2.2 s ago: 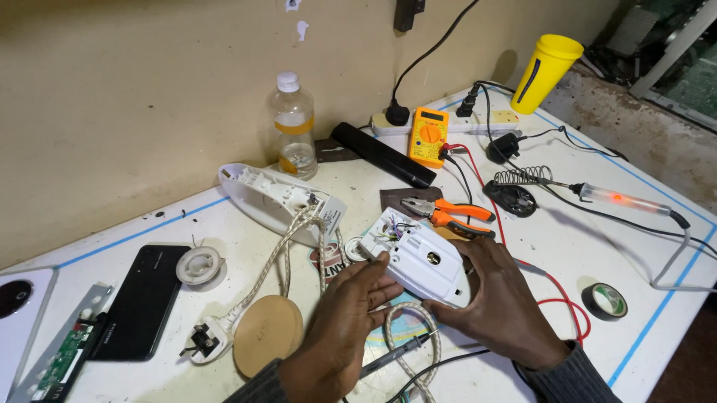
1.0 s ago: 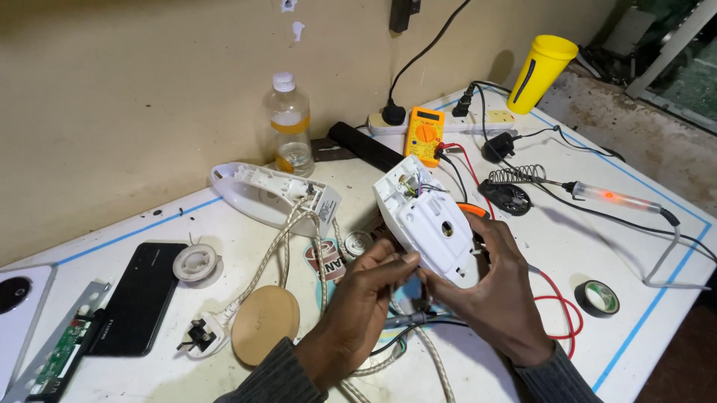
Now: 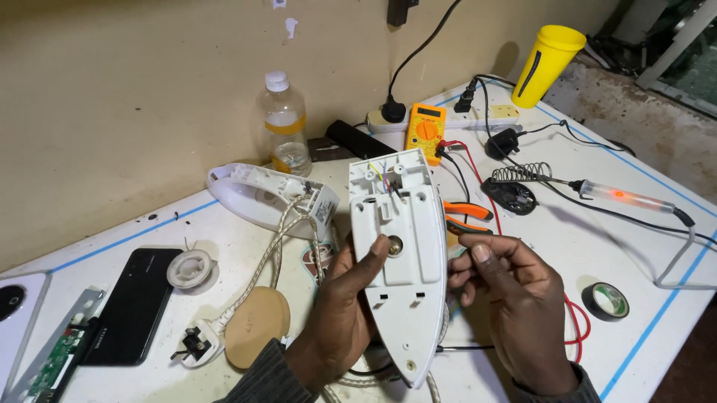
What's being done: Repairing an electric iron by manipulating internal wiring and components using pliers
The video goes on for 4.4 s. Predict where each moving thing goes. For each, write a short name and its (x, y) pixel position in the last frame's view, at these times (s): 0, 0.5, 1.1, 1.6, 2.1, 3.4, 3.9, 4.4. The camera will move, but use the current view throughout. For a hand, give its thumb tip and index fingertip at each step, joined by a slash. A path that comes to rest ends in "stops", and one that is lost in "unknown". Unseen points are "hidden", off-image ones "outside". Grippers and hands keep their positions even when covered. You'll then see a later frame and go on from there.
white electric iron base: (398, 257) (442, 283) (416, 275) (463, 242) (478, 260) (428, 281) (416, 277) (397, 257)
left hand: (383, 242)/(394, 217) (428, 268)/(426, 230) (396, 244)/(402, 212) (433, 259)/(425, 204) (433, 286)/(442, 226) (420, 312)/(449, 270) (360, 226)/(430, 222) (361, 229)/(410, 217)
right hand: (479, 250)/(464, 242) (513, 241)/(491, 279) (454, 279)/(444, 245) (464, 298)/(462, 235) (444, 294)/(448, 259) (471, 253)/(473, 223) (452, 246)/(454, 221) (375, 310)/(426, 213)

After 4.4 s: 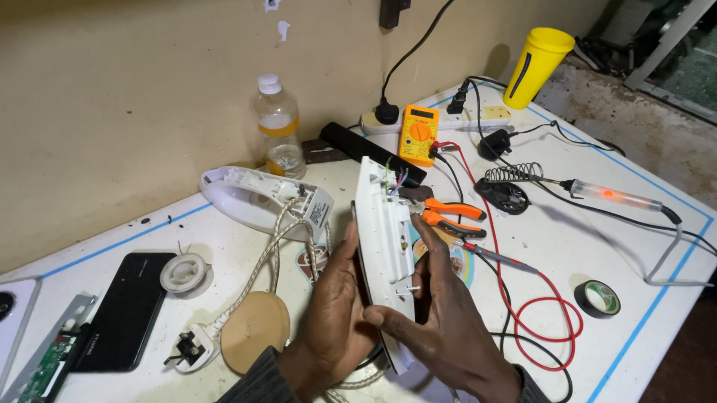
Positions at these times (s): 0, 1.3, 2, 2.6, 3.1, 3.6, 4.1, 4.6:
white electric iron base: (388, 257) (423, 257) (438, 248) (434, 248) (435, 248) (402, 262) (374, 266) (407, 280)
left hand: (352, 229)/(401, 218) (394, 228)/(389, 204) (407, 247)/(399, 202) (412, 270)/(393, 207) (430, 282)/(392, 209) (389, 233)/(384, 213) (407, 268)/(409, 244) (424, 283)/(406, 233)
right hand: (366, 310)/(417, 214) (417, 307)/(403, 238) (424, 321)/(407, 233) (413, 342)/(415, 238) (418, 336)/(411, 234) (412, 284)/(393, 215) (403, 296)/(403, 228) (497, 235)/(487, 213)

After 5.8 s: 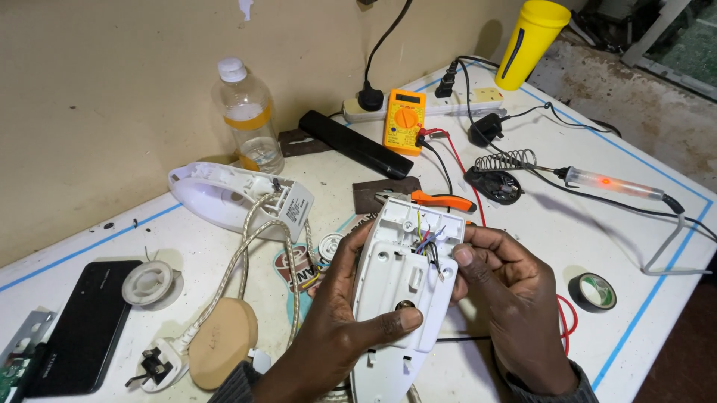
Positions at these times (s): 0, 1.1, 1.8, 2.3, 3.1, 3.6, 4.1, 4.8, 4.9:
white electric iron base: (403, 300) (401, 303) (383, 300) stops
left hand: (415, 315)/(387, 222) (379, 261)/(439, 255) (345, 239)/(414, 245) (343, 228)/(415, 247) (353, 234)/(412, 240) (350, 232)/(414, 235) (350, 233)/(410, 243) (359, 240)/(410, 239) (359, 238)/(411, 238)
right hand: (460, 254)/(454, 233) (456, 253)/(448, 236) (441, 204)/(448, 195) (429, 247)/(438, 244) (418, 251)/(399, 247) (397, 248)/(388, 248) (393, 246)/(391, 249) (400, 245)/(401, 244) (400, 244)/(401, 244)

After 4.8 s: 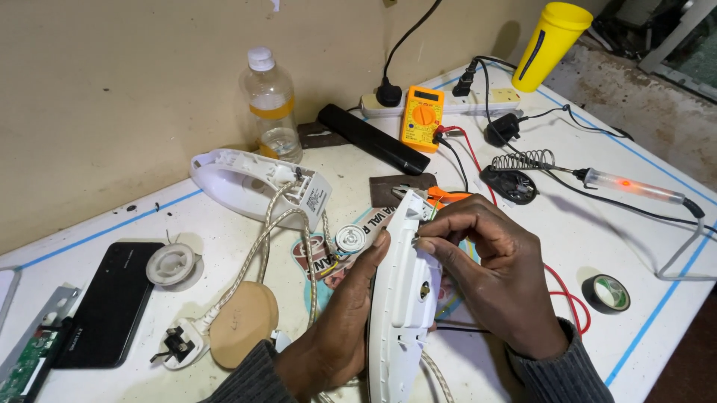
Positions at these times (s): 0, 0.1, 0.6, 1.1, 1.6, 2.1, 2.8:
white electric iron base: (402, 293) (402, 293) (403, 291) (408, 292) (405, 293) (405, 296) (379, 281)
left hand: (384, 233)/(431, 235) (383, 231)/(431, 234) (389, 229)/(438, 217) (395, 231)/(435, 207) (390, 231)/(438, 226) (392, 234)/(442, 216) (328, 219)/(401, 214)
right hand: (424, 239)/(425, 238) (425, 238)/(426, 238) (426, 234)/(436, 245) (428, 239)/(438, 253) (427, 242)/(442, 256) (424, 235)/(450, 260) (476, 216)/(480, 233)

